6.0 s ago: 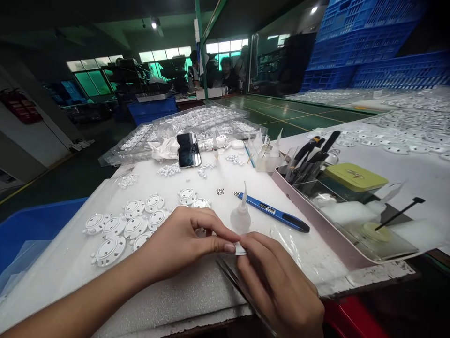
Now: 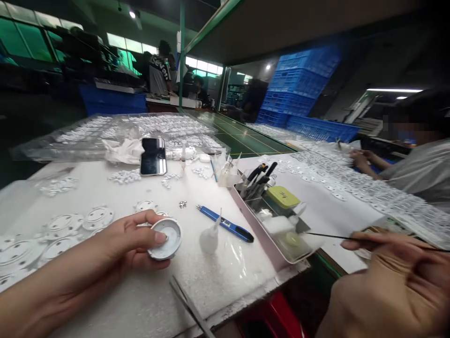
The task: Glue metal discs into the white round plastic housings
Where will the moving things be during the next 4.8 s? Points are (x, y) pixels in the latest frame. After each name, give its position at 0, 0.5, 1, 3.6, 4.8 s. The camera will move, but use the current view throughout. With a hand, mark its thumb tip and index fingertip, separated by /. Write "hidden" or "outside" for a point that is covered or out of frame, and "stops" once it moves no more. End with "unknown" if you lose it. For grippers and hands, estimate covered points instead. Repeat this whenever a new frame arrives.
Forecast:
white round plastic housing: (165, 238) (167, 242) (173, 258) hidden hidden
white round plastic housing: (65, 223) (65, 223) (65, 223) (83, 186) (179, 166)
thin black applicator stick: (366, 240) (334, 234) (298, 224) stops
left hand: (175, 234)/(168, 223) (177, 239)/(170, 232) (179, 259)/(167, 248) (93, 198)/(103, 184) (80, 177)/(75, 180)
right hand: (391, 235)/(355, 232) (334, 229)/(320, 234) (296, 270)/(304, 257) unknown

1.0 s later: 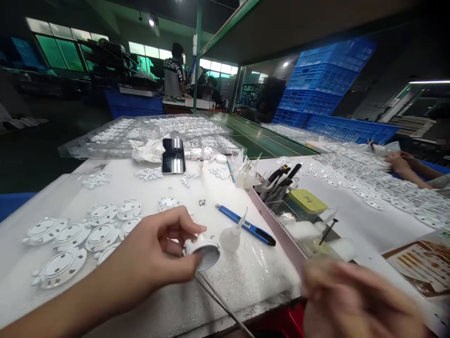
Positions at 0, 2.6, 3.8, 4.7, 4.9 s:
white round plastic housing: (203, 253) hidden hidden (65, 196) (65, 196)
white round plastic housing: (103, 213) (121, 181) (204, 166) (180, 194) (180, 193)
left hand: (206, 255)/(194, 243) (129, 192)/(135, 181) (112, 173)/(108, 175) (173, 194)/(172, 187) (174, 191)/(171, 189)

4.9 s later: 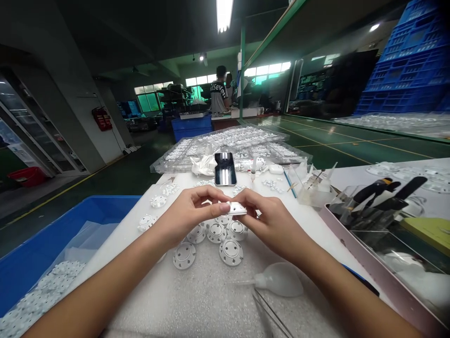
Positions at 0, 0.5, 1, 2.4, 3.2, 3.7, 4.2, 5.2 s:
white round plastic housing: (236, 208) (233, 212) (222, 202) (239, 251) (237, 250) (236, 247) (235, 241) (240, 251)
translucent glue squeeze bottle: (279, 280) (279, 280) (274, 283) (318, 289) (320, 290) (337, 268) (277, 261) (277, 261)
left hand: (231, 207)/(227, 204) (226, 219)/(225, 212) (223, 203)/(208, 200) (241, 250)/(231, 231) (240, 250)/(229, 232) (240, 247)/(228, 230) (233, 247)/(221, 249) (245, 250)/(228, 233)
right hand: (235, 210)/(233, 213) (232, 216)/(232, 211) (282, 291)/(283, 282) (315, 268)/(333, 285) (317, 269)/(333, 281) (330, 260)/(341, 255) (300, 281)/(333, 271) outside

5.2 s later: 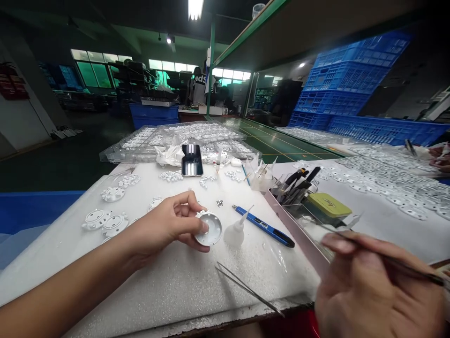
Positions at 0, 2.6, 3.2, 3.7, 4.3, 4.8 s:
white round plastic housing: (207, 228) (217, 246) (230, 261) (229, 258) (228, 255) (230, 255)
thin black applicator stick: (383, 256) (365, 250) stops
left hand: (212, 226)/(197, 214) (214, 254)/(204, 244) (216, 257)/(221, 240) (172, 180)/(169, 179) (179, 184)/(176, 186) (232, 247)/(234, 244)
right hand: (356, 246)/(362, 238) (350, 269)/(368, 255) (237, 265)/(234, 263) unknown

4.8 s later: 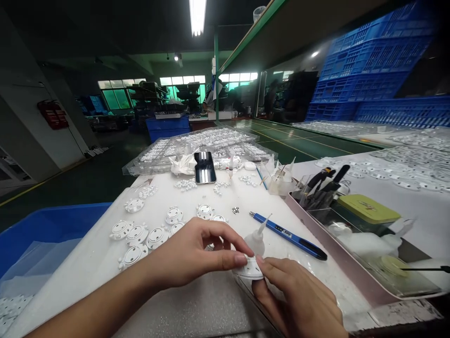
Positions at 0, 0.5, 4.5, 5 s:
left hand: (251, 261)/(253, 256) (253, 272)/(255, 269) unknown

